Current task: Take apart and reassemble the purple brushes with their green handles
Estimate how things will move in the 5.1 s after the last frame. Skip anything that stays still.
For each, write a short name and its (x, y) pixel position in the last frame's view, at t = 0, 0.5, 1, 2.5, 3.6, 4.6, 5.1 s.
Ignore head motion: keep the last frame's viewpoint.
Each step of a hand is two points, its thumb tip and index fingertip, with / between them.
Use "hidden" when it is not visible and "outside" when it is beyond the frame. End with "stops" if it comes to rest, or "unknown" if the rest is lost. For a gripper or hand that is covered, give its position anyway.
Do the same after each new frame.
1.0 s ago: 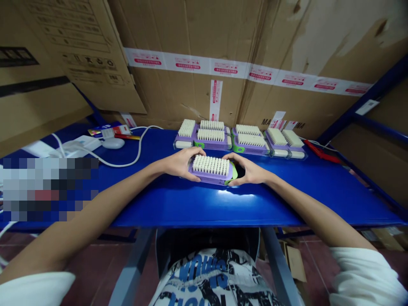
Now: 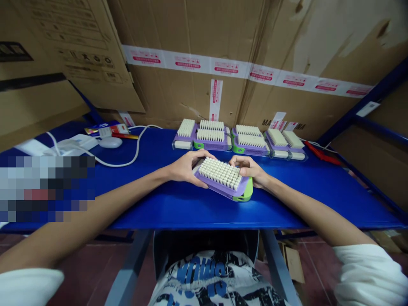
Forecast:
purple brush body: (220, 177) (222, 175) (222, 164) (180, 115) (276, 129) (232, 169) (235, 170)
green handle cap with spring: (245, 192) (242, 186) (238, 173) (237, 161) (225, 158) stops
small white insert with green end: hidden hidden hidden hidden (243, 126) (219, 173) (219, 173)
left hand: (208, 190)/(215, 164) (211, 187)/(215, 162) (214, 178)/(209, 157) (180, 135)/(169, 114) (204, 180)/(216, 157) (226, 181)/(232, 166) (226, 182)/(234, 177)
right hand: (238, 173)/(232, 169) (239, 169)/(231, 164) (228, 174)/(226, 151) (227, 178)/(223, 158) (286, 130)/(284, 113) (220, 185)/(220, 174) (229, 180)/(221, 176)

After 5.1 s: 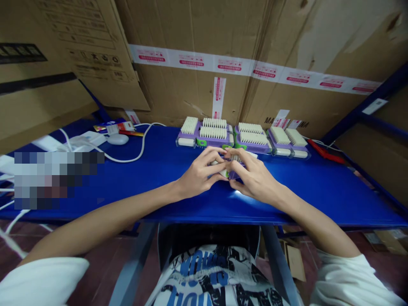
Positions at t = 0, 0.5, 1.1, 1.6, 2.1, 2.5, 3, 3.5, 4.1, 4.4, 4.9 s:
purple brush body: (237, 166) (255, 152) (257, 134) (205, 126) (159, 122) (159, 133) (160, 130) (170, 129) stops
green handle cap with spring: (226, 148) (226, 148) (226, 148) (226, 148) (226, 148) (226, 148) (226, 148) (226, 148) (226, 148) (226, 148) (223, 157)
clear plastic cover: hidden hidden hidden (209, 172) (209, 172) (209, 172) (209, 172) (210, 174) (226, 165) (251, 158) (244, 162)
small white insert with green end: (221, 168) (224, 169) (234, 178) (229, 176) (229, 176) (229, 176) (231, 174) (232, 173) (234, 172) (234, 172) (237, 169)
left hand: (228, 176)/(235, 171) (229, 174)/(237, 164) (229, 179)/(241, 178) (204, 143)/(196, 115) (151, 127)/(151, 113) (149, 124)/(154, 112) (163, 121)/(162, 121) (170, 122)/(172, 123) (181, 134)/(165, 108) (211, 158)/(219, 150) (216, 169)/(230, 163)
right hand: (231, 175)/(223, 171) (245, 155)/(242, 135) (273, 133)/(279, 120) (255, 144)/(257, 136) (247, 146)/(248, 147) (236, 161)/(232, 162) (227, 179)/(223, 166) (210, 191)/(202, 175) (225, 174)/(220, 163) (250, 165)/(245, 153) (235, 176)/(233, 166)

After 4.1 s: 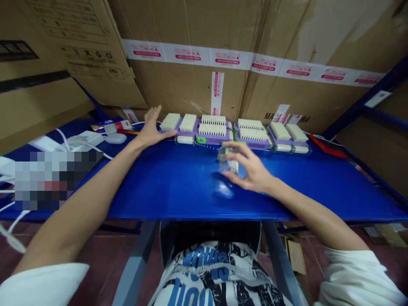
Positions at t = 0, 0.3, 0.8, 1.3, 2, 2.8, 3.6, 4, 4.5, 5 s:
clear plastic cover: (225, 162) (251, 154) (244, 160) stops
small white insert with green end: (234, 167) (234, 167) (237, 166) (262, 160) (260, 159) (248, 186) (259, 185) (258, 181) (272, 185) (272, 185)
purple brush body: (187, 128) (187, 128) (187, 128) (187, 128) (187, 128) (187, 128) (190, 128) (190, 123) (215, 112) (241, 143)
green handle cap with spring: hidden hidden hidden hidden hidden hidden hidden hidden (233, 119) (261, 158)
left hand: (179, 132)/(162, 106) (210, 155)/(218, 147) (216, 166)/(230, 160) (211, 159)/(222, 156) (212, 162)/(218, 153) (190, 131)/(198, 131) (199, 130)/(186, 114) (193, 119)/(182, 108) (214, 114)/(205, 92) (221, 161)/(225, 117)
right hand: (225, 171)/(219, 160) (250, 161)/(245, 150) (235, 173)/(232, 163) (255, 166)/(249, 149) (249, 168)/(241, 148) (251, 200)/(240, 185) (248, 155)/(246, 153) (256, 195)/(250, 185) (248, 143)/(268, 103) (241, 161)/(255, 135)

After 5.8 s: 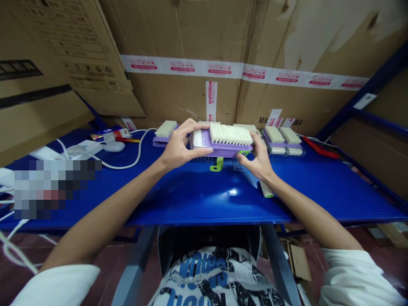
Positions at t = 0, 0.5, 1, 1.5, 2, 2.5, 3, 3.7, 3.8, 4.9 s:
purple brush body: (228, 139) (231, 142) (232, 155) (235, 160) (226, 145) (230, 155) (236, 166) (230, 148) (229, 148) (231, 160)
green handle cap with spring: (246, 152) (256, 145) (259, 169) (264, 173) (256, 150) (259, 167) (264, 178) (249, 159) (250, 156) (263, 173)
left hand: (215, 153)/(212, 128) (221, 153)/(213, 133) (210, 159)/(213, 141) (215, 166)/(218, 147) (209, 155)/(209, 134) (209, 161)/(213, 144) (214, 171)/(219, 151) (214, 161)/(212, 140) (218, 162)/(214, 141) (213, 170)/(216, 147)
right hand: (233, 155)/(239, 132) (245, 149)/(242, 128) (251, 133)/(237, 146) (250, 142)/(247, 151) (238, 157)/(240, 137) (262, 130)/(242, 147) (246, 148)/(252, 153) (244, 155)/(241, 131) (240, 160)/(240, 131) (248, 141)/(242, 152)

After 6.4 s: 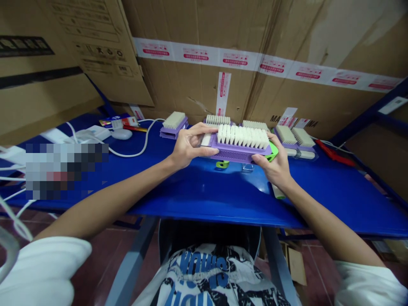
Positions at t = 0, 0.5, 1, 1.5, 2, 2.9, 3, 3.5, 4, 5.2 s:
purple brush body: (240, 144) (240, 144) (244, 162) (249, 167) (239, 156) (193, 186) (196, 186) (202, 189) (200, 189) (198, 186)
green handle cap with spring: (272, 152) (269, 156) (272, 181) (274, 187) (259, 176) (197, 211) (198, 212) (204, 213) (200, 217) (216, 205)
left hand: (218, 156)/(217, 132) (216, 158)/(217, 133) (217, 169)/(222, 144) (221, 176)/(228, 150) (213, 167)/(217, 141) (194, 216)/(181, 195) (197, 215)/(182, 197) (204, 222)/(188, 200) (206, 221)/(183, 203) (202, 215)/(188, 193)
right hand: (250, 157)/(257, 135) (245, 166)/(253, 137) (258, 143)/(256, 152) (258, 158)/(260, 161) (261, 171)/(251, 148) (191, 220)/(211, 190) (194, 219)/(213, 192) (198, 223)/(221, 196) (191, 225)/(219, 198) (198, 218)/(215, 184)

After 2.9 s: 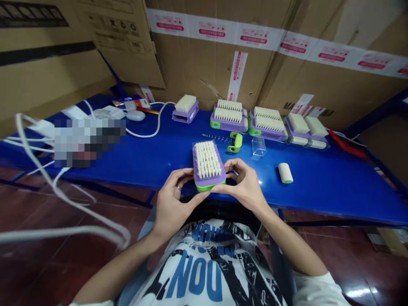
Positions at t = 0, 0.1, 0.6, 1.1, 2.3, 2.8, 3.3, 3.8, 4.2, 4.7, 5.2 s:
purple brush body: (208, 164) (210, 164) (216, 167) (215, 167) (212, 164) (211, 176) (214, 172) (213, 152) (217, 155) (220, 167) (243, 163)
green handle cap with spring: (211, 187) (212, 187) (218, 188) (214, 191) (229, 182) (229, 180) (232, 173) (239, 149) (239, 133) (300, 104) (255, 116)
left hand: (208, 191)/(195, 173) (211, 190)/(196, 175) (218, 196)/(202, 177) (219, 195)/(199, 179) (215, 190)/(203, 170) (208, 171)/(222, 154) (206, 172)/(211, 158) (207, 168)/(210, 144) (223, 165)/(216, 154) (216, 177)/(217, 154) (252, 143)/(264, 104)
right hand: (208, 192)/(224, 170) (210, 191)/(226, 171) (214, 195)/(233, 175) (208, 195)/(231, 177) (213, 191)/(227, 165) (216, 206)/(223, 175) (214, 169)/(223, 176) (230, 166)/(230, 125) (239, 158)/(228, 128) (296, 111)/(302, 93) (260, 106)/(256, 91)

